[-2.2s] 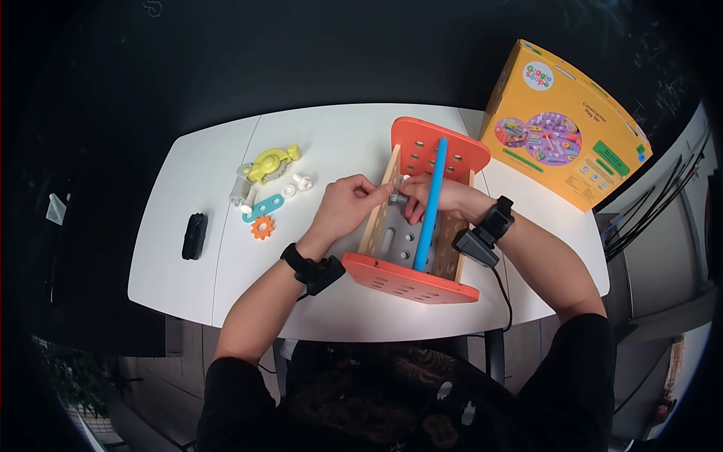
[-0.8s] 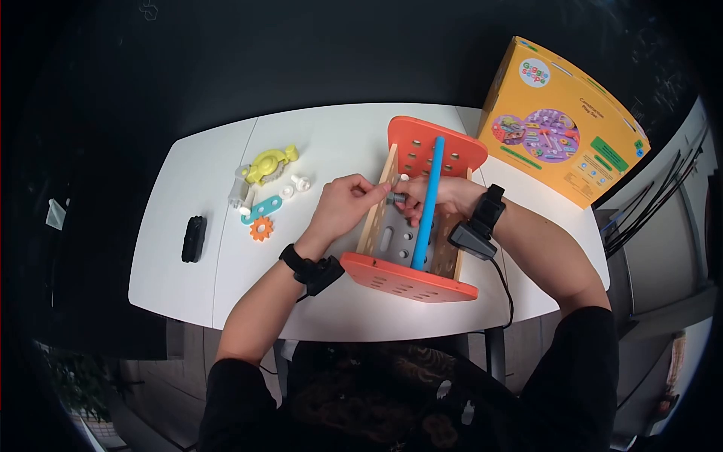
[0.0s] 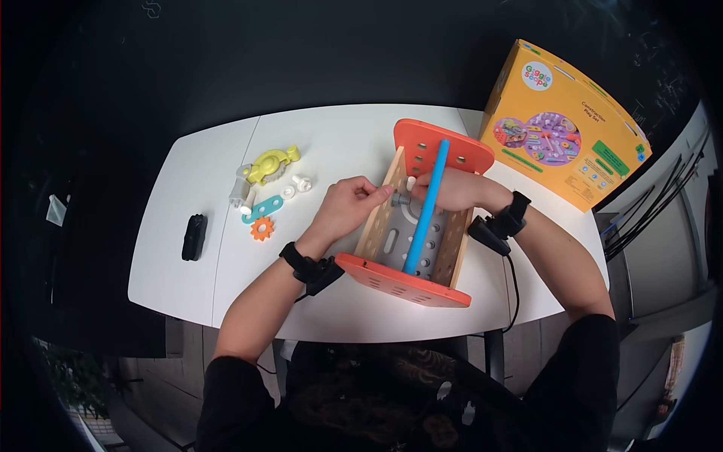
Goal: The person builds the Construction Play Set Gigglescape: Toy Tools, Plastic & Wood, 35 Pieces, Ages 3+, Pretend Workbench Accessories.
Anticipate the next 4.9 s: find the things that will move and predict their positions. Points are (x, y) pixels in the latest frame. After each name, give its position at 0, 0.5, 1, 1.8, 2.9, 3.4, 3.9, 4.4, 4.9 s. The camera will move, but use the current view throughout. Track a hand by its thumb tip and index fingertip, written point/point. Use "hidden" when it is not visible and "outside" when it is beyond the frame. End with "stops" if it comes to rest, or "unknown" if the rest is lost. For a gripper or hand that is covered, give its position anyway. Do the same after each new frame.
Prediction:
wooden toy toolbox with red ends: (416, 219) (416, 219) (423, 219) (398, 192) (392, 150) (402, 154) (408, 172) (412, 181) (404, 180)
gray toy bolt: (403, 200) (404, 200) (405, 201) hidden (421, 107) (432, 154) (435, 193) (436, 212) (436, 211)
right hand: (410, 199)/(416, 198) (419, 203)/(404, 190) (447, 191)/(434, 184) (486, 132)/(465, 161) (497, 143)/(470, 130) (475, 208)/(472, 144) (475, 222)/(472, 166) (489, 214)/(478, 191) (411, 247)/(409, 230)

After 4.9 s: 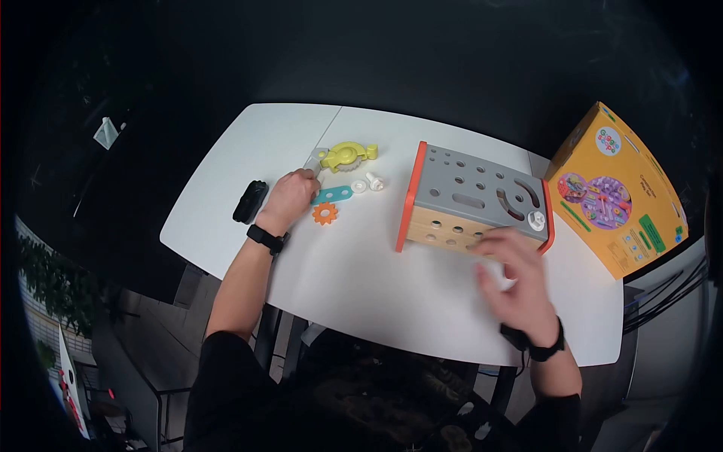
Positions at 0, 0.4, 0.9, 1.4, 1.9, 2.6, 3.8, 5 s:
orange gear: (325, 212) (325, 212) (326, 213) (340, 198) (371, 224) (451, 253) (466, 239) (457, 232)
long white peg: (317, 188) (315, 189) (314, 196) (306, 201) (378, 220) (456, 245) stops
left hand: (307, 191)/(311, 193) (309, 193)/(313, 189) (312, 200)/(309, 189) (292, 211)/(292, 193) (369, 227)/(361, 196) (440, 261)/(444, 242) (453, 245)/(476, 205) (319, 166)/(314, 144)
right hand: (478, 269)/(481, 252) (347, 259)/(344, 234) (330, 227)/(334, 213) (345, 192)/(335, 195) (389, 219)/(366, 230) (451, 267)/(460, 253) (466, 254)/(472, 235) (526, 213)/(532, 192)

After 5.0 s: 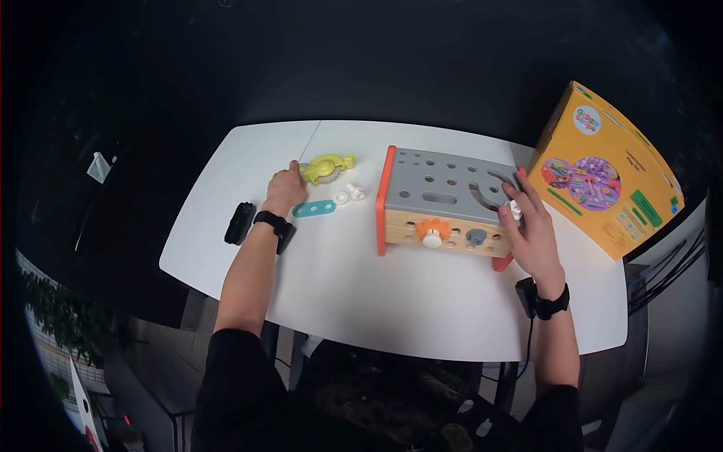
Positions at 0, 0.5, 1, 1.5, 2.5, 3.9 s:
wooden toy toolbox with red ends: (447, 203) (446, 204) (442, 206) (442, 206) (449, 211) (461, 216)
orange gear: (433, 231) (433, 231) (433, 231) (433, 231) (447, 238) (479, 241)
long white peg: (433, 240) (433, 240) (433, 240) (433, 240) (449, 247) (484, 249)
yellow toy circular saw: (323, 168) (326, 130) (372, 131) (393, 138) (419, 150) (464, 164)
white toy bolt: (356, 192) (356, 192) (356, 192) hidden hidden (391, 206)
gray toy bolt: (476, 237) (476, 237) (476, 237) (476, 237) (486, 235) (512, 228)
left hand: (302, 181)/(295, 161) (310, 148)/(305, 113) (365, 131)/(362, 100) (391, 148)/(391, 108) (364, 170)/(368, 167) (399, 206)/(390, 192)
right hand: (503, 205)/(508, 184) (502, 204)/(503, 181) (498, 202)/(498, 178) (498, 203)/(497, 179) (514, 196)/(507, 177) (528, 188)/(523, 172)

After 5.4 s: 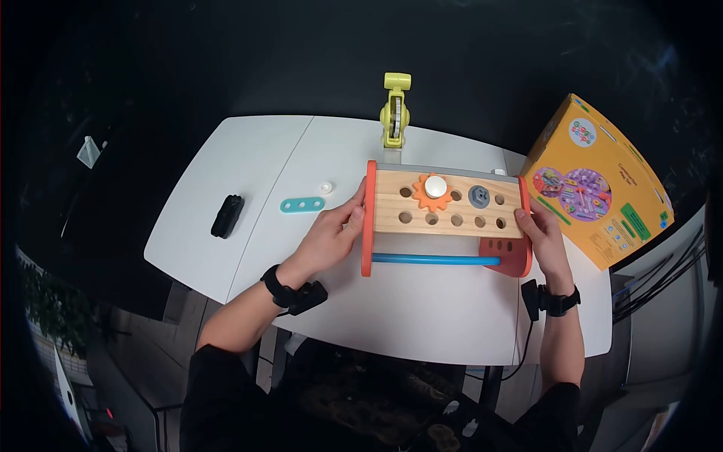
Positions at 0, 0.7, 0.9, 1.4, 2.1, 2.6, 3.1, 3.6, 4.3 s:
wooden toy toolbox with red ends: (445, 215) (435, 224) (433, 224) (427, 222) stops
long white peg: (435, 186) (422, 175) stops
yellow toy circular saw: (394, 113) (391, 147) stops
white toy nut: (327, 188) (327, 188) (327, 188) (348, 202) (396, 233) (396, 229) (394, 232) (391, 223) (386, 222)
gray toy bolt: (479, 197) (462, 185) stops
left hand: (364, 204)/(366, 180) (358, 184)/(366, 199) (359, 183)/(363, 200) (331, 191)/(330, 179) (395, 243)/(403, 220) (394, 239)/(401, 215) (354, 184)/(365, 172) (355, 218)/(361, 212) (356, 224)/(365, 216)
right hand: (518, 207)/(512, 188) (511, 202)/(502, 191) (513, 200)/(505, 192) (476, 230)/(479, 211) (405, 226)/(399, 202) (404, 231)/(397, 207) (400, 237)/(400, 225) (398, 225)/(398, 216) (391, 223)/(392, 217)

